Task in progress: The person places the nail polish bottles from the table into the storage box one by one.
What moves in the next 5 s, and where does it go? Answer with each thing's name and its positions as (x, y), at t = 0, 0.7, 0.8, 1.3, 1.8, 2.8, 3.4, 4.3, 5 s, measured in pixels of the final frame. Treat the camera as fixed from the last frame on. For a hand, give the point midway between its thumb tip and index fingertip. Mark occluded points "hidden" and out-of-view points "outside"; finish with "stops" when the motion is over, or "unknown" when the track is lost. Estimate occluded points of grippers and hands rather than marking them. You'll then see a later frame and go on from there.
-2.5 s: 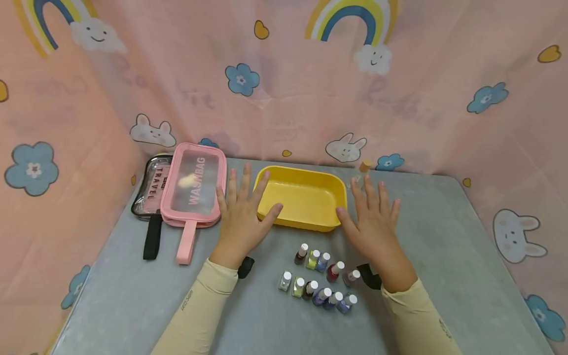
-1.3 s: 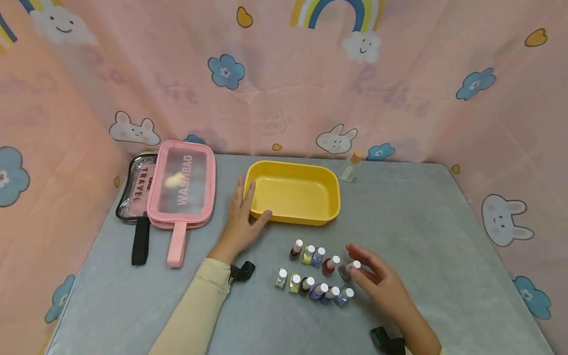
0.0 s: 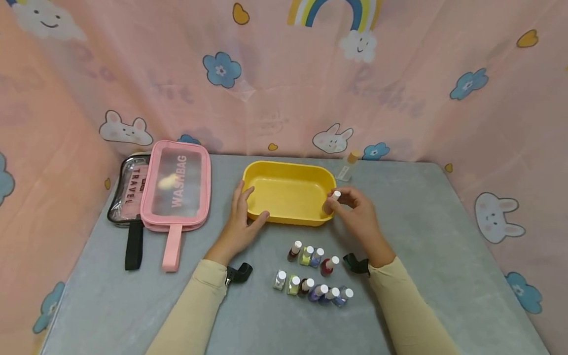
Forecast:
red nail polish bottle: (328, 266) (328, 266) (328, 266) (328, 266) (328, 266) (334, 203) (317, 208) stops
right hand: (337, 196) (332, 203) (330, 203) (336, 203) (342, 252) (343, 200) (325, 205) (332, 206) (324, 253)

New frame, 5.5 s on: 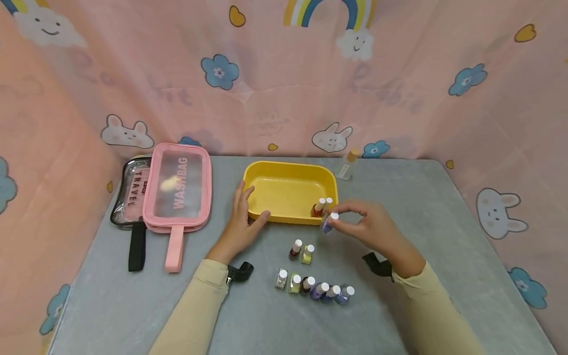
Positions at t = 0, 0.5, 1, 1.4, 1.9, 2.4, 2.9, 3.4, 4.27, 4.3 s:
light blue nail polish bottle: (329, 224) (310, 204) (308, 208) stops
yellow-green nail polish bottle: (307, 254) (307, 254) (307, 254) (307, 254) (307, 254) (308, 253) (312, 245) (303, 200) (301, 209) (301, 209)
right hand: (334, 220) (316, 200) (315, 208) (321, 202) (317, 244) (312, 250) (318, 238) (309, 196) (306, 207) (306, 207)

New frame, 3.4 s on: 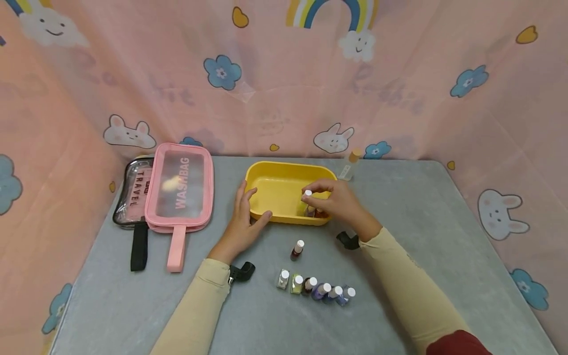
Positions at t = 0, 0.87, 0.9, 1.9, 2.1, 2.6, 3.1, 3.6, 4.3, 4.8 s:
dark brown nail polish bottle: (296, 250) (296, 250) (296, 250) (297, 250) (297, 250) (294, 208) stops
right hand: (310, 197) (308, 208) (308, 208) (304, 246) (303, 248) (302, 206) (299, 201) (301, 200) (357, 286) (352, 292)

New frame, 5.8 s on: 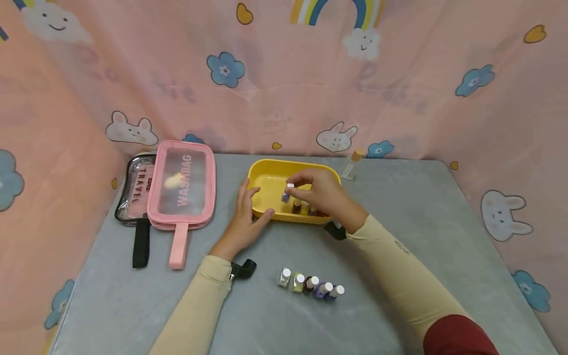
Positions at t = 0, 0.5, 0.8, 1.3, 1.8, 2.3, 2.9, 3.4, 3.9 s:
periwinkle nail polish bottle: (288, 192) (288, 204) stops
navy nail polish bottle: (335, 293) (335, 293) (335, 293) (335, 293) (335, 293) (342, 182) (331, 190) stops
right hand: (295, 189) (296, 200) (298, 193) (344, 271) (343, 290) (352, 182) (339, 188) (347, 188) (339, 263)

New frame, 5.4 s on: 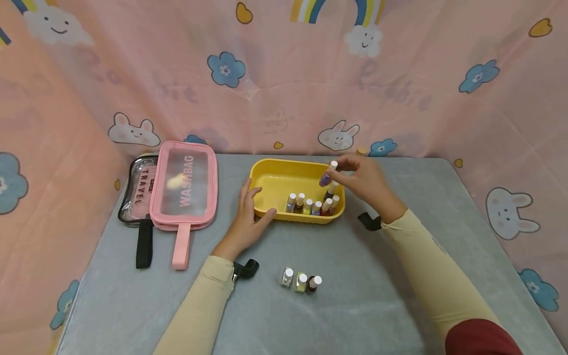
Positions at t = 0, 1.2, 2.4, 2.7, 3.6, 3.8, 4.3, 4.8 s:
purple nail polish bottle: (328, 176) (324, 191) stops
dark plum nail polish bottle: (313, 285) (313, 285) (314, 284) (323, 256) (316, 191) stops
right hand: (336, 173) (331, 241) (318, 281) (328, 253) (322, 185) (321, 186) (326, 212) (315, 271)

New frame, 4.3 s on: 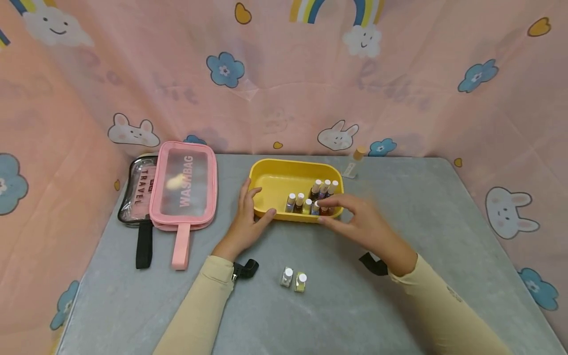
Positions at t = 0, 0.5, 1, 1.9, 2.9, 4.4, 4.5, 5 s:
yellow-green nail polish bottle: (301, 282) (301, 282) (302, 283) (312, 178) (308, 191) stops
silver nail polish bottle: (287, 277) (287, 277) (287, 277) (287, 277) (287, 277) (287, 276) (288, 276) (300, 213)
right hand: (326, 212) (314, 271) (308, 280) (321, 175) (314, 179) (294, 274) (293, 274) (308, 211)

